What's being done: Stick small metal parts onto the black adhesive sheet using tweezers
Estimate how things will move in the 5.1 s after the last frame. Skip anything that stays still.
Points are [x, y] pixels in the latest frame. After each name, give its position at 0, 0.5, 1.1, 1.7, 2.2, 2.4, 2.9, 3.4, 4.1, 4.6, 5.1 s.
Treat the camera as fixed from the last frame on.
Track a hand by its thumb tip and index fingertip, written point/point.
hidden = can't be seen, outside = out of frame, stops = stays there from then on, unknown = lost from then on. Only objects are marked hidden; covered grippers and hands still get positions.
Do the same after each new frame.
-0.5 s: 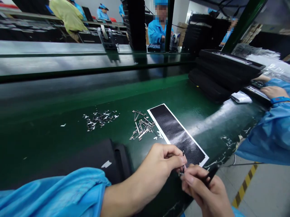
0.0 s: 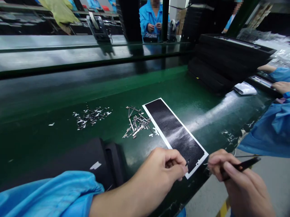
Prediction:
black tweezers: [240, 167] [239, 161] [231, 160] [226, 152] [222, 150] [222, 149] [222, 149] [223, 150] [224, 174] [213, 159] [214, 170]
small metal part: [186, 165] [196, 164] [194, 165] [193, 162] [192, 162] [192, 163] [192, 163] [191, 163] [191, 163] [192, 162] [194, 173]
left hand: [193, 169]/[185, 178] [196, 169]/[196, 177] [194, 168]/[193, 177] [191, 165]/[194, 172] [191, 164]/[193, 172] [190, 166]/[192, 173] [191, 164]/[192, 173] [190, 166]/[192, 173] [191, 166]/[191, 172] [192, 164]/[193, 168] [191, 181]/[187, 187]
right hand: [222, 166]/[212, 168] [217, 159]/[216, 159] [210, 158]/[210, 160] [212, 150]/[211, 153] [210, 148]/[210, 154] [209, 148]/[209, 155] [208, 148]/[208, 153] [208, 150]/[208, 155] [207, 164]/[203, 158] [195, 159]/[192, 161] [197, 169]/[200, 184]

